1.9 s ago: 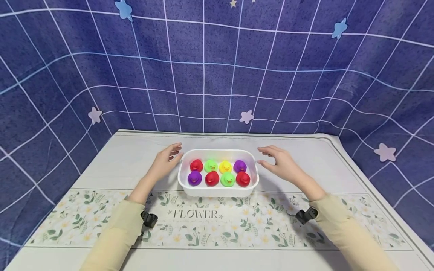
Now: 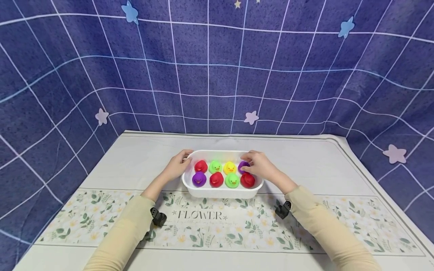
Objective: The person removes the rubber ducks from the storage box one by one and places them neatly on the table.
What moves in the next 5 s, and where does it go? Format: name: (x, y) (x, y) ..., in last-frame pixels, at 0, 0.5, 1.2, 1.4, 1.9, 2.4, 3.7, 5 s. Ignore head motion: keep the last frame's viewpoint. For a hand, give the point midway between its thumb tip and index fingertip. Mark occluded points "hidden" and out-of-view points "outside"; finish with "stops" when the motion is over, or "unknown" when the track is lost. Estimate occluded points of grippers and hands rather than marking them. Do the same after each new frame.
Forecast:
purple rubber duck: (244, 167) (244, 167) (244, 167) (243, 166) (243, 163) (246, 163) (262, 158) (269, 166)
right hand: (236, 164) (239, 165) (238, 166) (237, 165) (239, 163) (240, 162) (257, 156) (265, 164)

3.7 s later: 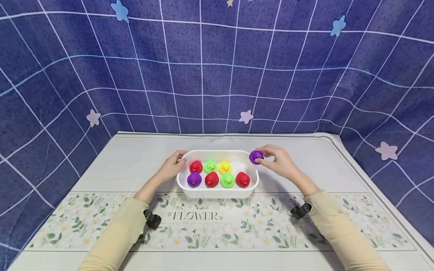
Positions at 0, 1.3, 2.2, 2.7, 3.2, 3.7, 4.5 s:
purple rubber duck: (256, 157) (264, 165) stops
right hand: (252, 156) (260, 164) (259, 167) (258, 167) (258, 162) (255, 158) (240, 158)

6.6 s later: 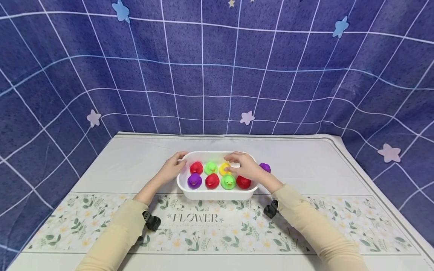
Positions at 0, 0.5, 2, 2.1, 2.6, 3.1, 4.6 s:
yellow rubber duck: (225, 169) (225, 169) (226, 167) (226, 167) (227, 166) (229, 162) (248, 161)
right hand: (220, 164) (220, 167) (221, 166) (221, 166) (222, 165) (224, 161) (245, 159)

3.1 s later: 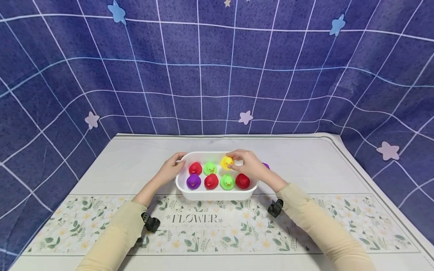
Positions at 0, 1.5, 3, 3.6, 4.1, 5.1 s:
yellow rubber duck: (227, 163) (247, 161) (269, 161) (275, 164) (277, 166) (277, 170)
right hand: (223, 162) (243, 159) (267, 160) (273, 162) (276, 164) (275, 167)

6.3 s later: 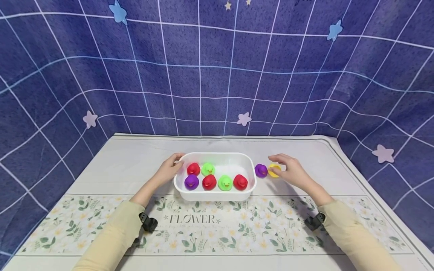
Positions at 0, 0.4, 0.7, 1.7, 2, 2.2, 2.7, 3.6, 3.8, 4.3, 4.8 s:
right hand: (264, 164) (256, 162) (246, 161) (225, 162) (220, 162) (216, 162) (208, 163) (200, 165) (201, 165) (202, 167) (204, 168)

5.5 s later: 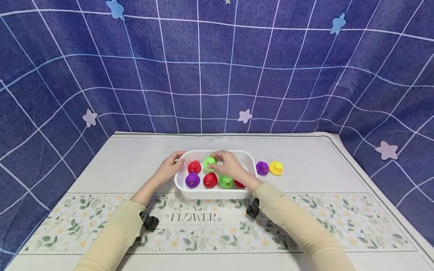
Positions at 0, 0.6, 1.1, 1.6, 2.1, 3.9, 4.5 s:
green rubber duck: (210, 164) (215, 161) (219, 163) (229, 162) (240, 161) (270, 162) (279, 161)
right hand: (204, 162) (209, 160) (213, 161) (223, 161) (235, 160) (267, 160) (277, 158)

